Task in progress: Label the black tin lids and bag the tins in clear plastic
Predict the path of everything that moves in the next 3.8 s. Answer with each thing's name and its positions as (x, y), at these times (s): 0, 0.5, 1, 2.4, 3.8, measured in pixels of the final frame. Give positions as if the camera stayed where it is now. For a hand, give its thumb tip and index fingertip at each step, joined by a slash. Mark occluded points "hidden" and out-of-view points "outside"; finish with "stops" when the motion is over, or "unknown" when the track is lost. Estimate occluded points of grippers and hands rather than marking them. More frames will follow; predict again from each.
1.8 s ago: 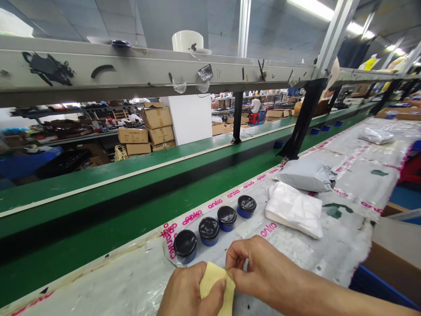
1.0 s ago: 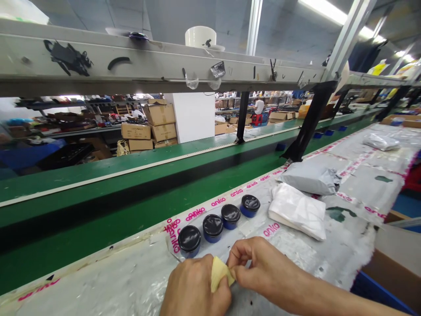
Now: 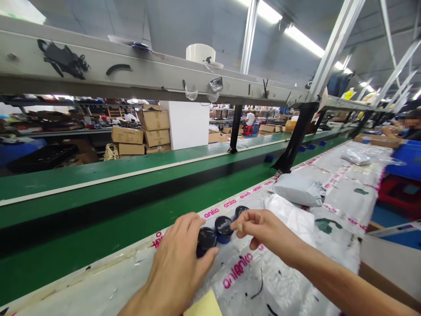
left hand: (211, 250)/(210, 231) (224, 240)/(223, 223) (223, 236)/(222, 216) stops
right hand: (239, 231)/(239, 234) (235, 221)/(233, 223) (233, 219)/(232, 222) (233, 222)/(235, 224) (232, 225)/(230, 225)

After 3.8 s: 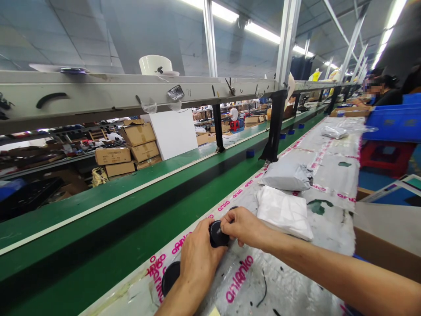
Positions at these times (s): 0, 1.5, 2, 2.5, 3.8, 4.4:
yellow label sheet: (214, 312) (214, 312) outside outside outside outside
left hand: (220, 247)/(217, 223) (217, 236)/(203, 211) unknown
right hand: (226, 232)/(225, 233) (226, 309)/(219, 282) outside/(206, 309) outside/(208, 312) outside outside

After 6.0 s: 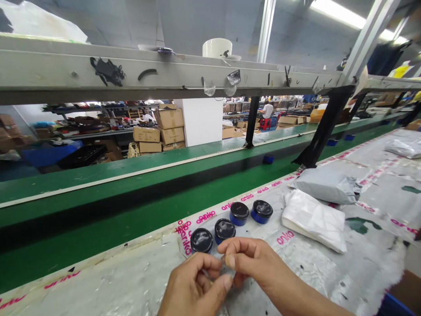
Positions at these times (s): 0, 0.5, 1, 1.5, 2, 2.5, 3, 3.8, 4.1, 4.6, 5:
yellow label sheet: hidden (212, 310) (204, 292) stops
left hand: (227, 275)/(223, 273) (222, 272)/(219, 284) (215, 238)/(206, 200) (217, 244)/(219, 200) (221, 246)/(221, 201) (221, 245)/(222, 204) (220, 244)/(220, 203) (222, 242)/(220, 204) (224, 243)/(221, 204) stops
right hand: (226, 259)/(229, 268) (226, 258)/(227, 266) (235, 221)/(234, 222) (235, 224)/(236, 231) (235, 229)/(241, 237) (235, 231)/(237, 238) (233, 230)/(234, 237) (234, 232)/(234, 237) (233, 233)/(232, 236) (233, 234)/(230, 236) (229, 232)/(231, 228)

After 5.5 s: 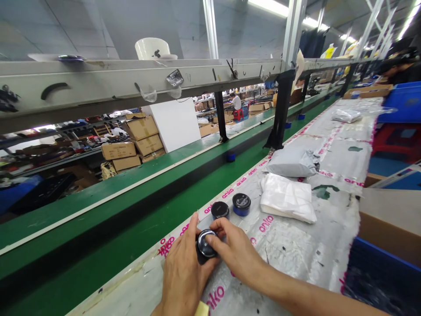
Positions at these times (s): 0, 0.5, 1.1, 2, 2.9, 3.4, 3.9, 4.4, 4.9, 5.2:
blue tin with black lid: hidden (181, 264) (181, 279) (181, 279) (163, 297) (163, 297) (162, 299) (160, 301) (164, 298) (164, 298)
left hand: (206, 252)/(195, 215) (185, 277)/(169, 228) (168, 266)/(168, 270) (176, 302)/(162, 244) (160, 315)/(147, 263) outside/(150, 266) outside/(151, 266) (155, 304)/(150, 267) (162, 286)/(157, 260) (160, 285)/(155, 261)
right hand: (212, 234)/(211, 232) (216, 245)/(211, 231) (171, 261)/(168, 261) (190, 255)/(193, 261) (167, 286)/(175, 288) (173, 281)/(176, 287) (175, 279)/(177, 287) (177, 280)/(177, 288) (175, 278)/(175, 288) (171, 271)/(173, 267)

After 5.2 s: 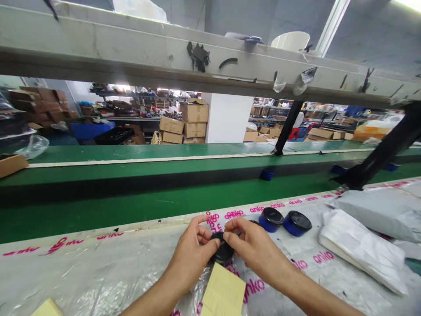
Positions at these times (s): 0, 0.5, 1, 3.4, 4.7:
blue tin with black lid: (222, 248) (222, 249) (221, 249) (227, 241) (227, 241)
blue tin with black lid: hidden hidden hidden (204, 189) (160, 245)
left hand: (218, 237)/(209, 218) (205, 221)/(198, 214) (194, 215)/(187, 209) unknown
right hand: (227, 233)/(225, 231) (225, 230)/(223, 241) (231, 263)/(217, 242) (207, 175)/(199, 184) (159, 263)/(162, 234)

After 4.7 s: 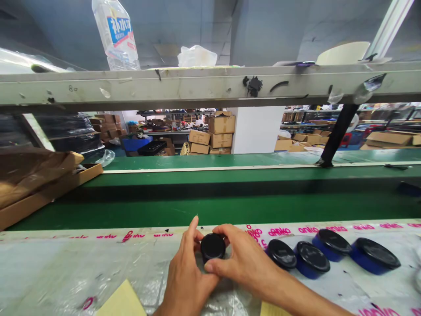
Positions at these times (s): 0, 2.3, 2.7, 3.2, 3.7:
blue tin with black lid: (212, 248) (229, 243) (230, 247) (230, 246) (232, 251)
left hand: (212, 263)/(195, 220) (234, 245)/(228, 230) (237, 262)/(232, 232) (235, 264)/(233, 229) (238, 271)/(236, 240)
right hand: (215, 264)/(213, 237) (253, 255)/(252, 253) (264, 227)/(258, 232) (259, 231)/(255, 237) (257, 233)/(254, 237)

